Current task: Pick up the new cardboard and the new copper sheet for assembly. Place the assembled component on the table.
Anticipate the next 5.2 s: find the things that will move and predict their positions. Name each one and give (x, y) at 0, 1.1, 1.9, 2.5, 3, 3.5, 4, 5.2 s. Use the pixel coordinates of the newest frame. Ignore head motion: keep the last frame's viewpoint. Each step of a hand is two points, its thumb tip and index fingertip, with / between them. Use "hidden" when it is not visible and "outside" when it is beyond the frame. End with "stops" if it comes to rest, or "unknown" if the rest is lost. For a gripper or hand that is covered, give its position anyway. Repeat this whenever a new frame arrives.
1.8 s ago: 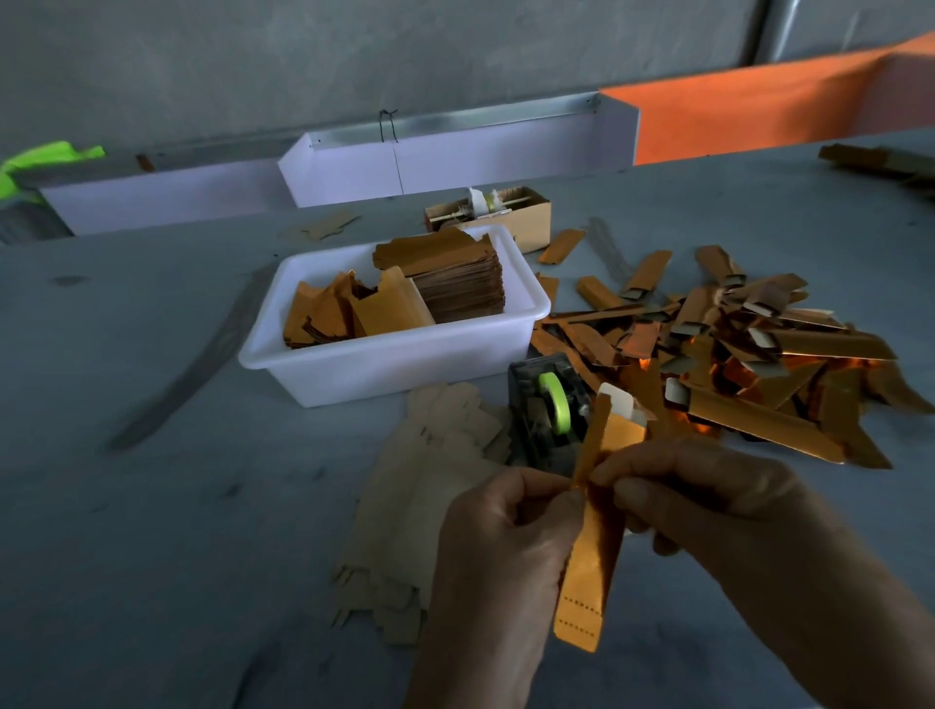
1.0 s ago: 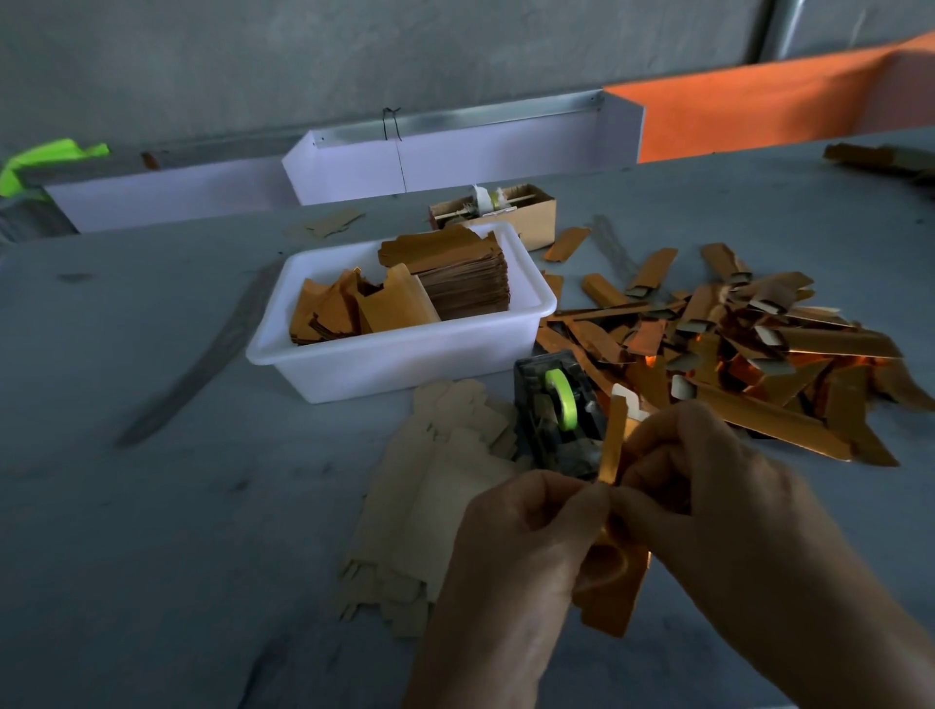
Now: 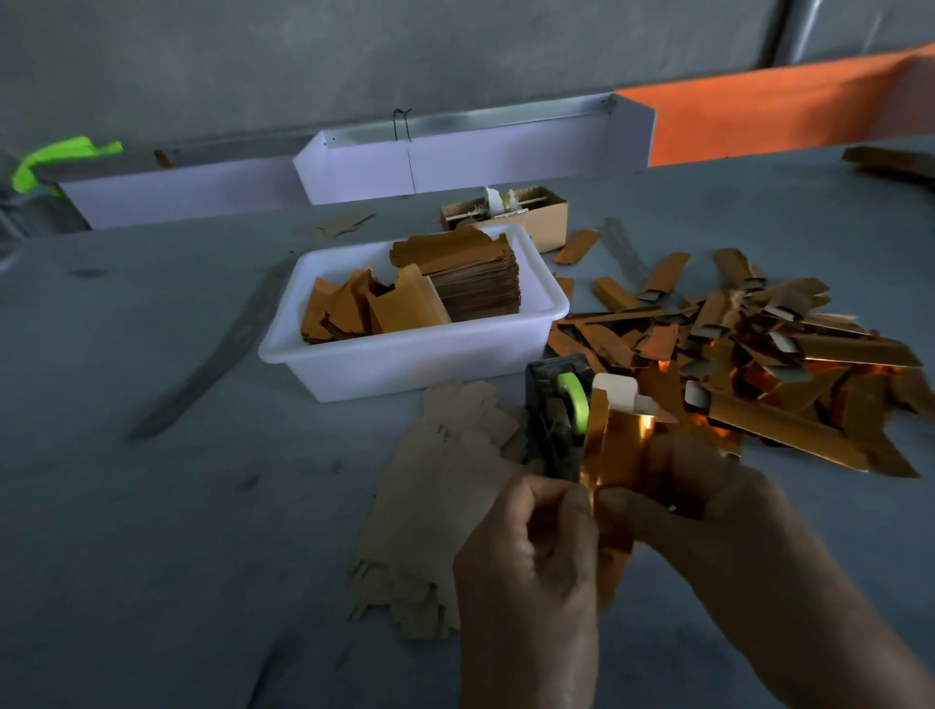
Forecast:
copper foil cardboard sleeve: (615, 482) (739, 361) stops
copper foil cardboard sleeve: (456, 519) (459, 511) (527, 451) (505, 496) (481, 486) (474, 493) (505, 511) (561, 500)
left hand: (586, 484)/(601, 507) (430, 481)/(432, 497) (507, 492)/(508, 469) (452, 476)/(440, 401) (500, 490)/(480, 444) (493, 486)/(492, 462) (512, 486)/(536, 485) (557, 524)/(566, 494)
right hand: (587, 499)/(603, 503) (652, 442)/(639, 418) (547, 469)/(551, 473) (523, 462)/(521, 471) (517, 462)/(522, 483) (483, 535)/(515, 520) (505, 501)/(534, 474) (539, 468)/(524, 489)

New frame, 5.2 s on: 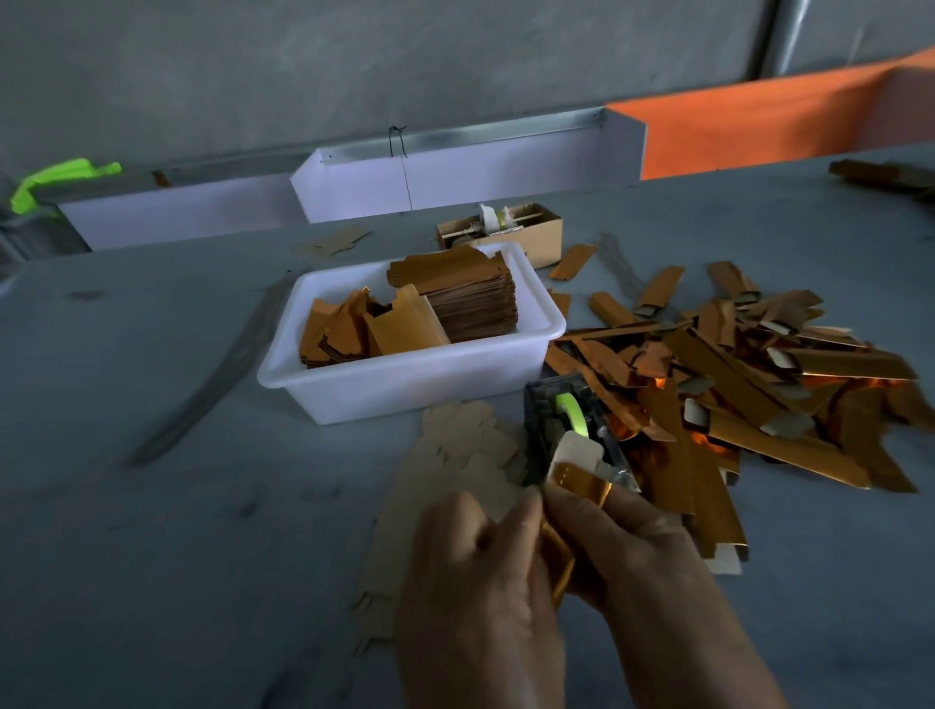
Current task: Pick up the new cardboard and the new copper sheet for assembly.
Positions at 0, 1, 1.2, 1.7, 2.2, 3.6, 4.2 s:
copper foil cardboard sleeve: (562, 526) (590, 573) (560, 565) (571, 562) (592, 545) (614, 529) (620, 555)
left hand: (559, 551)/(567, 520) (590, 556)/(595, 577) (547, 541)/(554, 555) (547, 523)/(562, 558) (564, 516)/(580, 530) (587, 480)/(590, 492) (599, 520)/(619, 522)
right hand: (540, 494)/(525, 516) (586, 457)/(587, 507) (642, 434)/(610, 453) (622, 483)/(615, 495) (598, 481)/(599, 493) (655, 504)/(652, 513) (614, 538)/(590, 521)

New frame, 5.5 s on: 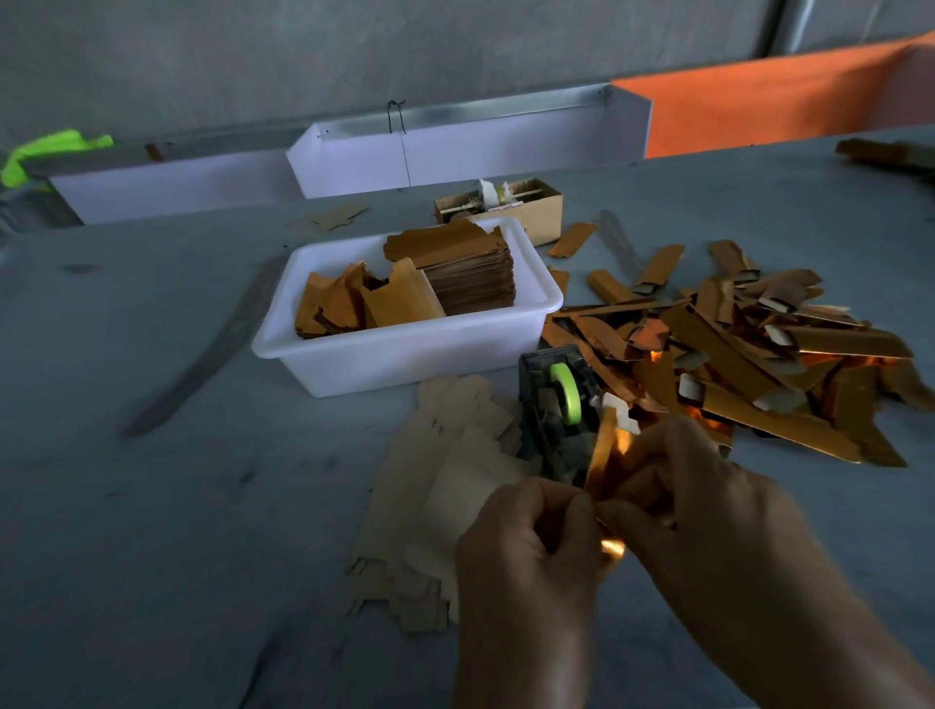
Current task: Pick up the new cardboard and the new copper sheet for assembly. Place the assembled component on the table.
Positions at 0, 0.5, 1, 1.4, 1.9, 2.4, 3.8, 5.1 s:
copper foil cardboard sleeve: (611, 490) (617, 489) (729, 355) (796, 324) stops
copper foil cardboard sleeve: (456, 512) (456, 512) (456, 512) (474, 504) (479, 431) (500, 425) (557, 483) (621, 436)
left hand: (581, 495)/(604, 513) (589, 489)/(607, 500) (460, 481)/(407, 476) (444, 479)/(429, 498) (454, 451)/(477, 447) (550, 464)/(514, 434) (568, 488)/(588, 493) (580, 538)/(593, 492)
right hand: (580, 497)/(622, 465) (618, 526)/(610, 486) (765, 334)/(744, 337) (670, 410)/(653, 390) (531, 435)/(522, 385) (554, 439)/(538, 449) (558, 460)/(534, 475) (573, 436)/(576, 471)

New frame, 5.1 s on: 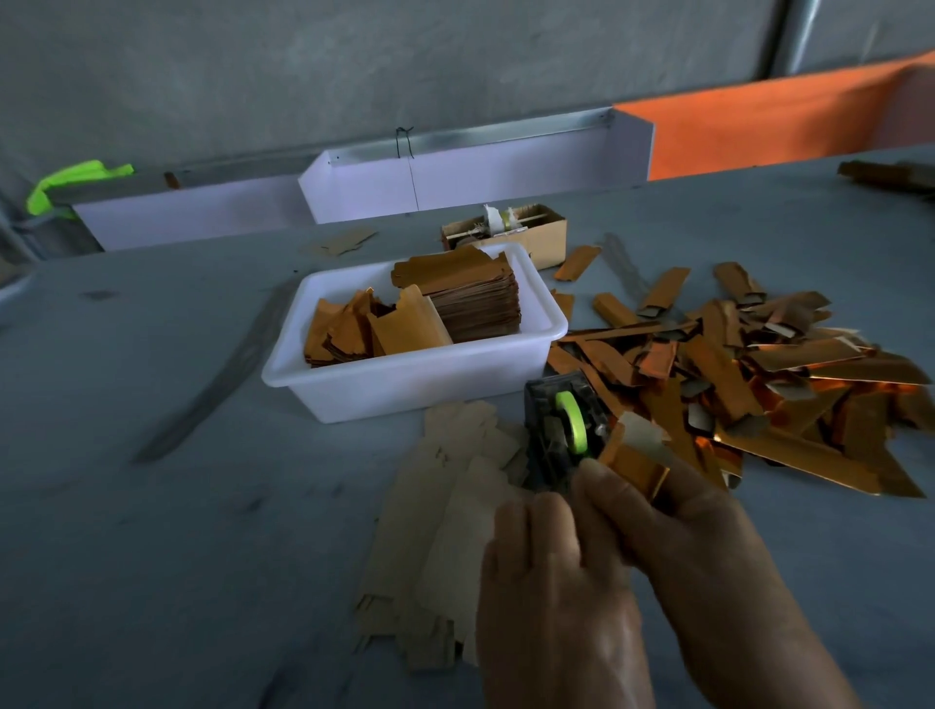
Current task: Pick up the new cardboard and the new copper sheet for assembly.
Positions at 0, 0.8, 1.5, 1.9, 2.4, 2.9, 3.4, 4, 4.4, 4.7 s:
copper foil cardboard sleeve: (621, 490) (537, 525) (577, 515) (573, 514) (620, 503) (606, 518) (608, 530) (614, 522) (624, 495) (606, 474)
left hand: (587, 576)/(601, 526) (523, 504)/(534, 540) (553, 496)/(577, 517) (553, 490)/(581, 515) (597, 476)/(599, 485) (593, 496)/(608, 500) (603, 502)/(620, 507) (596, 513)/(620, 536) (624, 527)/(630, 543) (592, 515)/(602, 528)
right hand: (578, 472)/(582, 506) (636, 495)/(629, 512) (598, 484)/(596, 492) (617, 508)/(622, 525) (607, 523)/(619, 532) (670, 485)/(666, 490) (608, 527)/(607, 469) (601, 533)/(624, 498) (605, 506)/(626, 478) (605, 520)/(673, 495)

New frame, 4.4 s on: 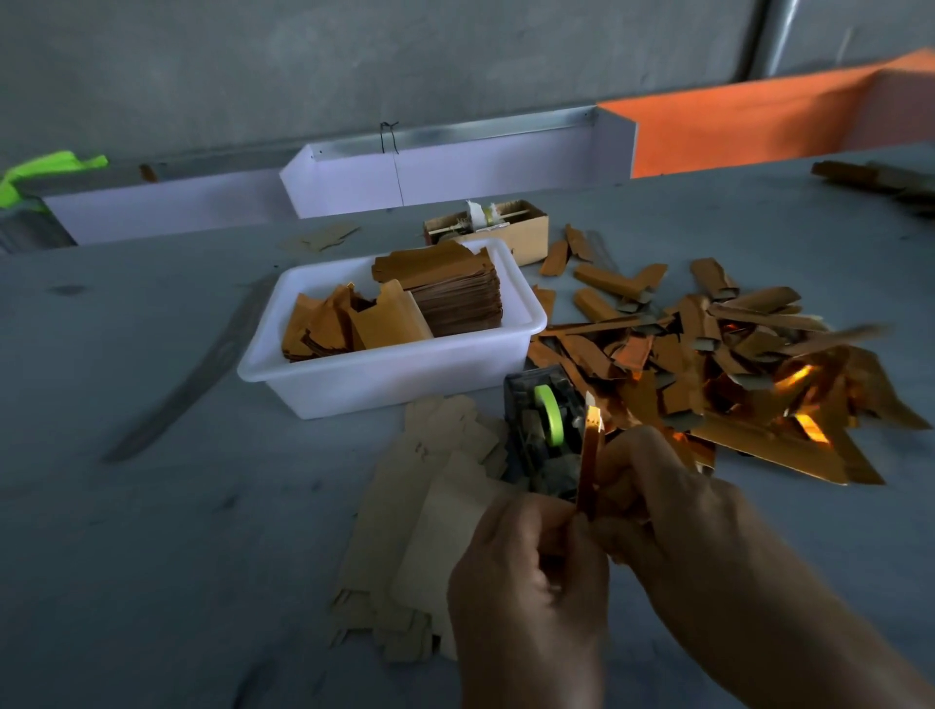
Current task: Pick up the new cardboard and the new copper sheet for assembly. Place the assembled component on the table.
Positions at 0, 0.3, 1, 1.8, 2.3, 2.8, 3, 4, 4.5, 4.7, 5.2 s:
copper foil cardboard sleeve: (590, 482) (574, 462) (701, 398) (634, 356) stops
copper foil cardboard sleeve: (441, 534) (441, 534) (441, 534) (451, 555) (427, 513) (442, 480) (415, 473) (425, 504) (464, 529) (496, 548) (519, 482)
left hand: (595, 516)/(600, 532) (565, 505)/(573, 517) (418, 492)/(385, 465) (454, 514)/(423, 519) (387, 470)/(391, 457) (440, 460)/(454, 462) (501, 446)/(437, 375) (493, 497)/(492, 481) (523, 486)/(534, 510) (529, 508)/(529, 518) (505, 533)/(498, 489)
right hand: (578, 496)/(597, 468) (577, 510)/(643, 484) (710, 374)/(701, 374) (651, 434)/(645, 406) (618, 450)/(604, 432) (500, 474)/(483, 411) (515, 447)/(495, 439) (470, 522)/(502, 511) (513, 489)/(539, 465) (524, 483)/(510, 481) (522, 466)/(521, 484)

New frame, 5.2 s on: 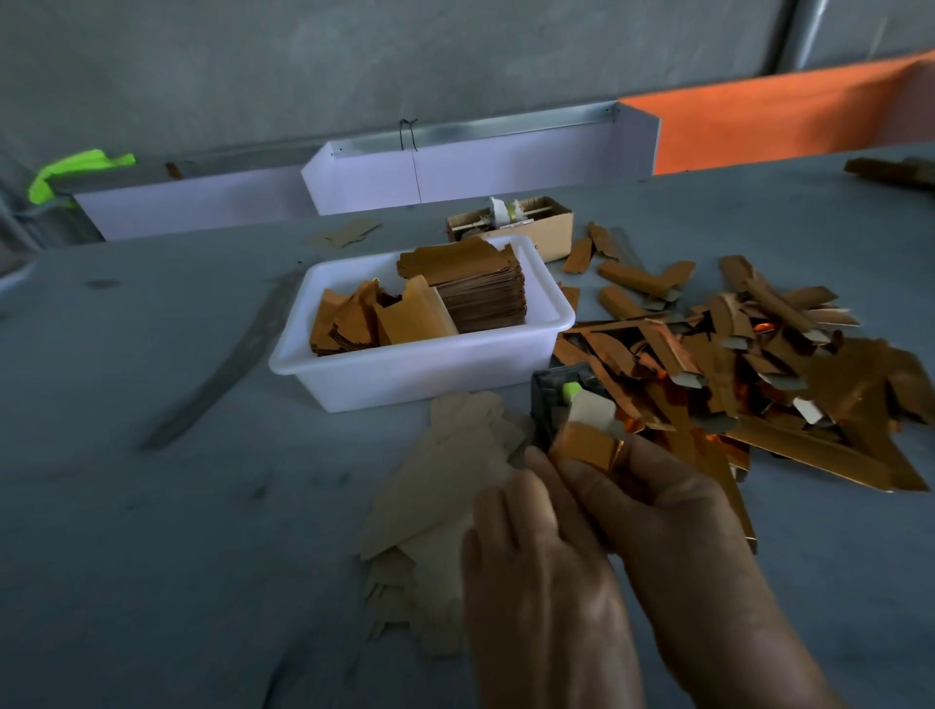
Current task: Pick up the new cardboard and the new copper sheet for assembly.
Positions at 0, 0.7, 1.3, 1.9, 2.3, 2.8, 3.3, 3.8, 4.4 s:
copper foil cardboard sleeve: (580, 475) (599, 520) (581, 522) (593, 514) (611, 506) (623, 506) (624, 509) (631, 512) (597, 440)
left hand: (539, 529)/(530, 485) (583, 503)/(595, 519) (559, 495)/(569, 521) (568, 487)/(582, 515) (594, 474)/(604, 500) (606, 473)/(612, 492) (612, 490)/(629, 502) (613, 491)/(642, 514) (588, 458)/(602, 485)
right hand: (558, 462)/(557, 480) (625, 429)/(597, 466) (606, 468)/(605, 485) (616, 486)/(616, 508) (607, 500)/(621, 519) (632, 514)/(636, 524) (634, 518)/(607, 501) (617, 510)/(632, 410) (594, 481)/(650, 413)

